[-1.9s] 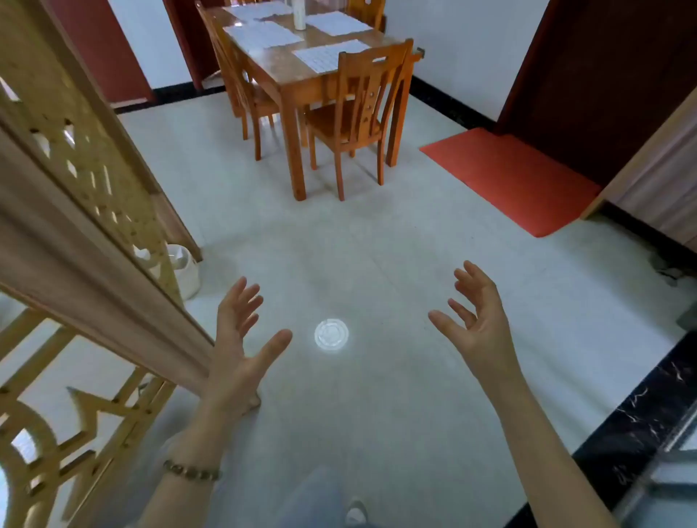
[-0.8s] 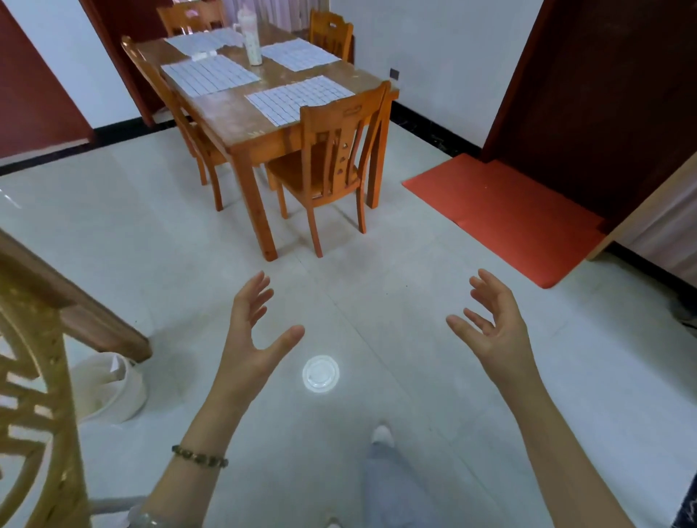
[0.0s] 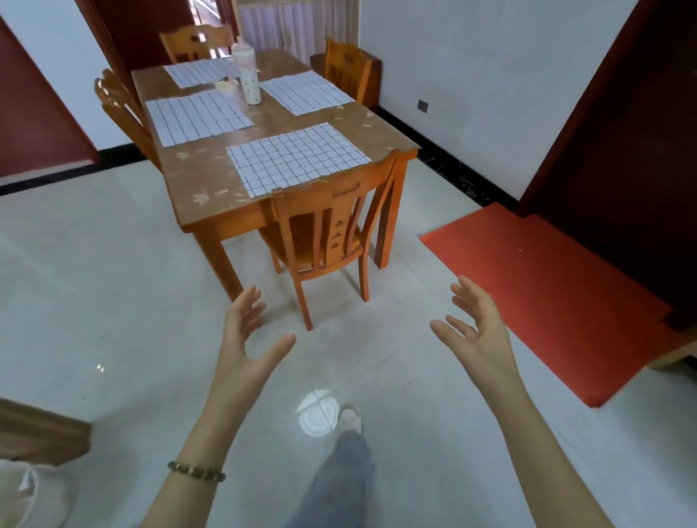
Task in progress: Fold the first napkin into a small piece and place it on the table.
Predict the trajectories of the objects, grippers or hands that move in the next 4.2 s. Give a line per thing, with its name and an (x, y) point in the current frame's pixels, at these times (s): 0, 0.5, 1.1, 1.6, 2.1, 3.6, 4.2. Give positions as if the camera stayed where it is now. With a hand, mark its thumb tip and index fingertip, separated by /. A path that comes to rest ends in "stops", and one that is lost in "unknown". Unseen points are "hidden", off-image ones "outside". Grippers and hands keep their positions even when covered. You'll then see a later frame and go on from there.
white grid-patterned napkin: (295, 158) (295, 158) (295, 158) (295, 158) (295, 158) (288, 128) (296, 147)
left hand: (298, 334)/(260, 284) (313, 167)/(283, 141) (302, 108)/(274, 97) (295, 104)/(269, 103) (261, 118)/(243, 112) (221, 115)/(219, 116) (242, 168)/(246, 163)
right hand: (431, 321)/(458, 276) (400, 176)/(415, 146) (360, 109)/(364, 86) (339, 108)/(339, 91) (318, 107)/(316, 95) (325, 97)/(322, 93) (357, 137)/(349, 138)

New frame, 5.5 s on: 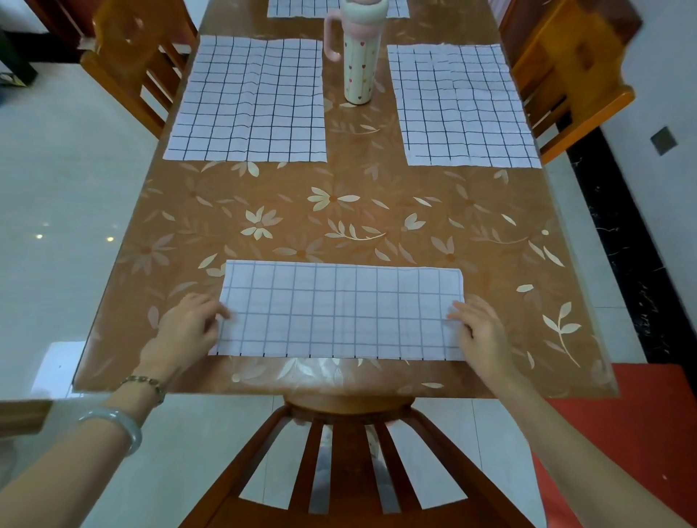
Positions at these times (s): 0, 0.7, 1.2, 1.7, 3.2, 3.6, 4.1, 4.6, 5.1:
white grid-patterned napkin: (341, 310) (341, 310) (341, 310) (341, 310) (316, 303) (363, 304) (387, 302) (387, 308) (387, 314)
left hand: (210, 323)/(223, 321) (311, 287)/(296, 259) (303, 286)/(288, 258) (275, 294)/(252, 267) (227, 273)/(227, 272) (304, 255)/(280, 283) (391, 275)/(377, 291) (428, 292)/(415, 310) (358, 302)/(336, 275)
right hand: (465, 329)/(451, 320) (377, 287)/(388, 267) (370, 281)/(381, 262) (409, 290)/(423, 268) (321, 337)/(326, 277) (320, 340)/(325, 274) (413, 278)/(404, 282) (427, 288)/(422, 298) (443, 301)/(451, 314)

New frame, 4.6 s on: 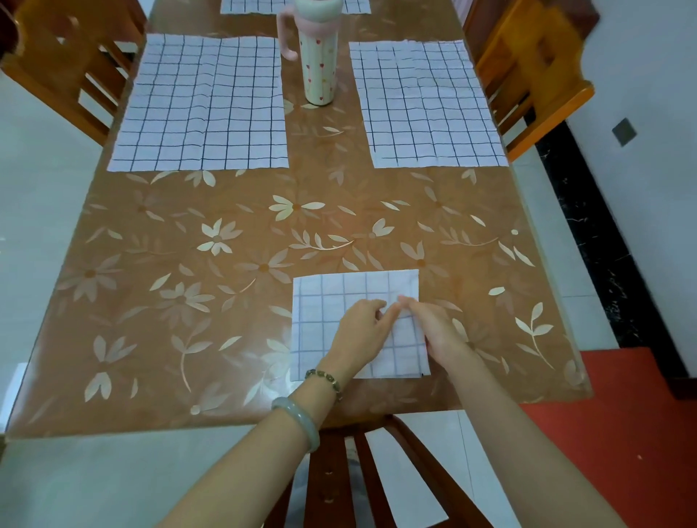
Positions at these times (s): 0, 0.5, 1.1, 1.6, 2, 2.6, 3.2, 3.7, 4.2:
white grid-patterned napkin: (356, 322) (357, 327) (357, 326) (357, 326) (357, 326) (357, 326) (358, 326) (328, 328) (334, 328)
left hand: (397, 304)/(385, 323) (326, 317)/(303, 288) (328, 314)/(308, 289) (321, 316)/(299, 285) (358, 344)/(335, 307) (304, 323)/(275, 301) (325, 324)/(292, 312) (287, 326)/(283, 308) (305, 337)/(304, 286)
right hand: (396, 298)/(393, 309) (414, 310)/(423, 324) (333, 300)/(332, 282) (395, 298)/(411, 274) (400, 297)/(415, 277) (397, 301)/(410, 272) (356, 341)/(356, 294) (325, 355)/(326, 296) (315, 362)/(316, 289)

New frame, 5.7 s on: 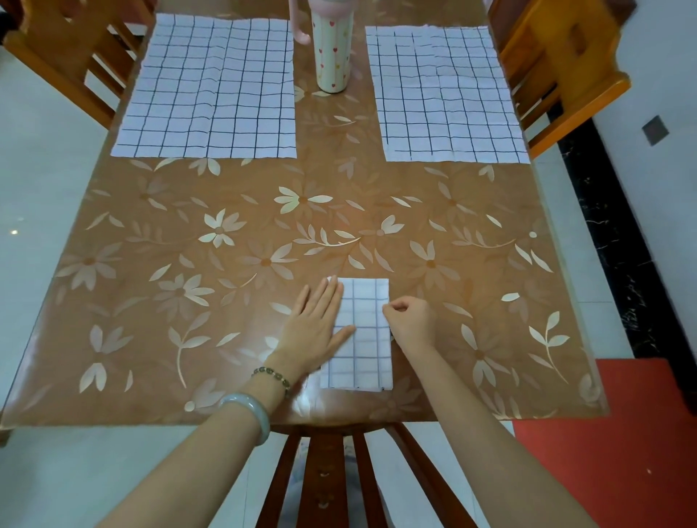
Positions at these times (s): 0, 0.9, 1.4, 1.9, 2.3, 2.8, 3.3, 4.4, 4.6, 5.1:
white grid-patterned napkin: (357, 332) (355, 333) (355, 333) (355, 333) (358, 336) (351, 342) (222, 382) outside outside outside
left hand: (355, 323)/(339, 282) (347, 332)/(331, 295) (340, 356)/(331, 308) (338, 395)/(327, 340) (342, 333)/(314, 307) (343, 340)/(347, 334) (194, 439)/(199, 404) outside outside outside
right hand: (390, 308)/(388, 315) (364, 311)/(379, 288) (364, 310)/(379, 286) (362, 313)/(377, 285) (386, 336)/(389, 327) (382, 327)/(400, 290) (259, 332)/(265, 330) outside outside outside

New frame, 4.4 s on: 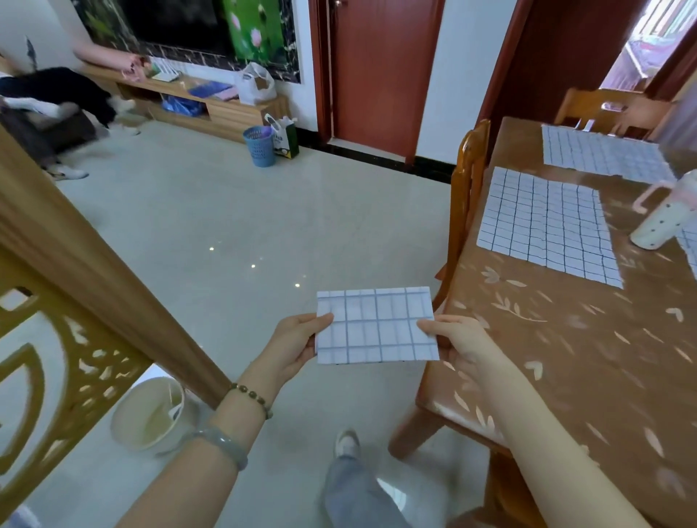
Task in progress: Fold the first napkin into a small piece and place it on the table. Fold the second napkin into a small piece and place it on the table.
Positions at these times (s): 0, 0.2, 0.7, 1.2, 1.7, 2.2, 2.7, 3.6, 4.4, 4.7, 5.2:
white grid-patterned napkin: (376, 324) (377, 282) (395, 213) (444, 185) (486, 209) (515, 247) (505, 271) (500, 279) stops
left hand: (332, 318)/(336, 322) (338, 274)/(342, 279) (365, 203)/(368, 210) (426, 166)/(427, 175) (481, 186)/(482, 192) (497, 227)/(499, 231) (475, 260)/(469, 263) (502, 264)/(523, 269) (536, 235)/(578, 249) (563, 223)/(653, 248) (458, 371)/(613, 481)
right hand: (417, 327)/(416, 325) (412, 284)/(411, 283) (423, 213)/(422, 216) (465, 191)/(465, 195) (499, 224)/(498, 225) (541, 260)/(539, 264) (541, 277)/(541, 273) (512, 281)/(526, 301) (544, 234)/(592, 256) (544, 239)/(605, 288) (417, 454)/outside

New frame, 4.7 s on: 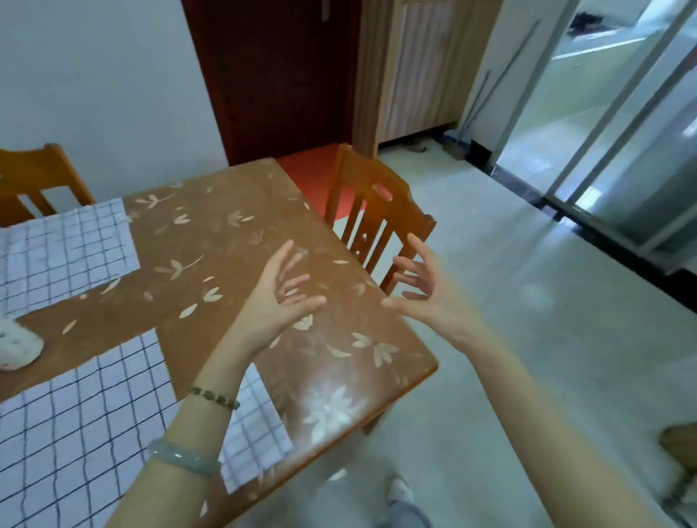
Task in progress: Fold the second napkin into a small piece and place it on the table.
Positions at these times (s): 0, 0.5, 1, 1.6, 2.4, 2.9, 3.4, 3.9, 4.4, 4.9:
left hand: (334, 300)/(295, 239) (572, 244)/(517, 188) (550, 183)/(508, 146) (492, 106)/(448, 90) (377, 66)/(344, 60) (291, 54)/(259, 50) (207, 53)/(175, 56) (121, 61)/(86, 55) outside outside
right hand: (375, 301)/(405, 233) (586, 248)/(611, 195) (584, 193)/(597, 150) (505, 120)/(507, 90) (386, 71)/(371, 49) (298, 57)/(280, 38) (209, 52)/(184, 36) (118, 55)/(85, 44) outside outside

